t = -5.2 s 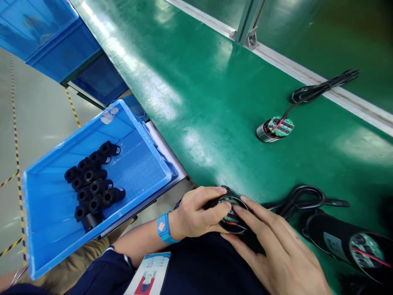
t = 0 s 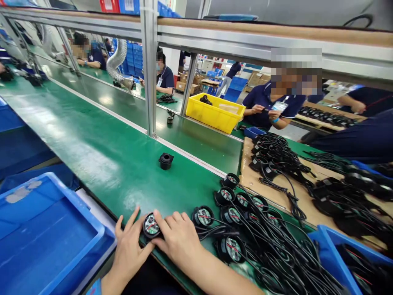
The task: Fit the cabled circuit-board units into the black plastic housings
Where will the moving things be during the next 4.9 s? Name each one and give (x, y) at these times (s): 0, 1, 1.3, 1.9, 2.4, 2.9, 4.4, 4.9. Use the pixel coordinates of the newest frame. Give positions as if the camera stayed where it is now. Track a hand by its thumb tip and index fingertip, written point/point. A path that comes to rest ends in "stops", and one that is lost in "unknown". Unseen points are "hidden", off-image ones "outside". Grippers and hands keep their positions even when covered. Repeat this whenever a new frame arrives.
cabled circuit-board motor unit: (152, 225) (152, 222) (154, 225) (152, 224) (157, 239) (164, 248) hidden hidden
black plastic housing: (150, 228) (152, 224) (155, 226) (153, 226) (155, 241) (162, 250) hidden hidden
cabled circuit-board motor unit: (170, 120) (170, 120) (170, 120) (170, 120) (170, 120) (170, 120) (170, 120) (201, 107)
left hand: (155, 236)/(151, 217) (162, 234)/(151, 212) (164, 236)/(154, 212) (164, 239)/(153, 214) (159, 250)/(151, 222) (167, 261)/(160, 230) unknown
right hand: (153, 247)/(156, 213) (186, 231)/(181, 214) (186, 230)/(181, 213) (189, 234)/(183, 215) (187, 249)/(178, 226) (170, 276)/(172, 227) unknown

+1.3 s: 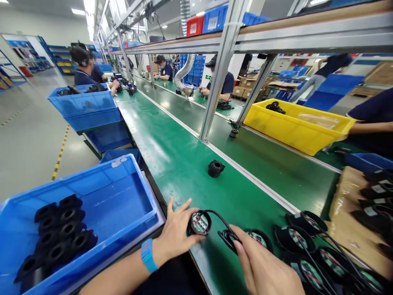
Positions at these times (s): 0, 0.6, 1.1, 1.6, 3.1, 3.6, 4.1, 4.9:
cabled circuit-board motor unit: (200, 222) (197, 221) (203, 237) (210, 249) hidden hidden hidden hidden
black plastic housing: (198, 224) (196, 223) (201, 238) (208, 250) hidden hidden hidden hidden
cabled circuit-board motor unit: (234, 132) (234, 132) (234, 132) (234, 132) (234, 132) (288, 117) (257, 139) (220, 249)
left hand: (206, 238)/(198, 210) (205, 241)/(197, 211) (203, 248)/(199, 218) (211, 264)/(207, 230) unknown
right hand: (238, 246)/(232, 225) (241, 252)/(234, 228) (234, 266)/(225, 236) (215, 280)/(222, 234) unknown

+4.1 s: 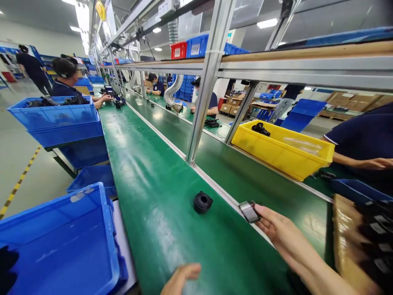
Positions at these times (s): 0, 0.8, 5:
black plastic housing: (202, 202) (202, 202) (192, 282)
cabled circuit-board motor unit: (249, 211) outside outside
left hand: outside/(203, 259) outside unknown
right hand: (254, 205)/(244, 208) outside outside/(192, 264)

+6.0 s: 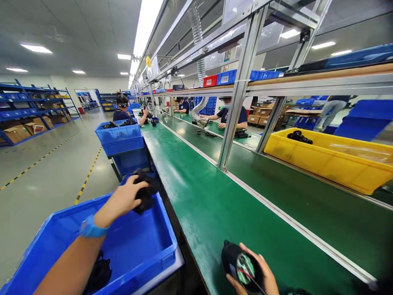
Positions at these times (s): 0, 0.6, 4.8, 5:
black plastic housing: (239, 265) (229, 259) hidden hidden
cabled circuit-board motor unit: (244, 268) (229, 254) hidden hidden
bunch of four black housings: (145, 191) (205, 194) (204, 189) (204, 189)
left hand: (137, 198)/(148, 185) (206, 193)/(213, 184) (248, 293)/(246, 268) outside/(246, 270)
right hand: (230, 268)/(238, 246) (228, 274)/(241, 241) outside outside

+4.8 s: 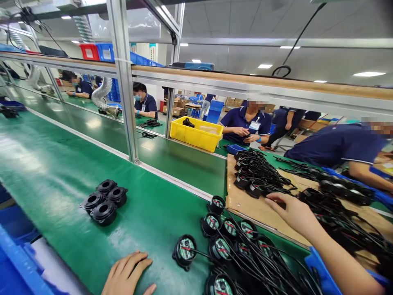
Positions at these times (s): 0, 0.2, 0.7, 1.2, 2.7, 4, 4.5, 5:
black housing with cabled board fitted: (185, 250) (185, 250) (185, 250) (187, 249) (287, 206) (255, 196) stops
black housing with cabled board fitted: (221, 286) (221, 286) (221, 286) (221, 286) (317, 210) (270, 206) stops
left hand: (154, 283)/(151, 260) (153, 285)/(152, 262) (151, 285)/(152, 263) (151, 286)/(152, 264) (317, 219)/(299, 193) (249, 206)/(262, 185) (206, 225)/(202, 207) (208, 234)/(216, 213)
right hand: (267, 202)/(268, 201) (244, 228)/(243, 223) (214, 212)/(217, 208) (180, 268)/(183, 227) unknown

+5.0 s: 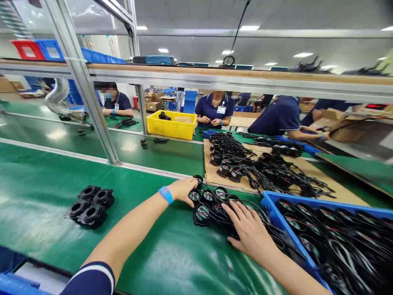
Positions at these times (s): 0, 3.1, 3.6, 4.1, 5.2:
cabled circuit-board motor unit: (144, 143) hidden hidden (172, 152) (156, 175)
left hand: (192, 207)/(196, 190) (191, 139)/(187, 137) unknown

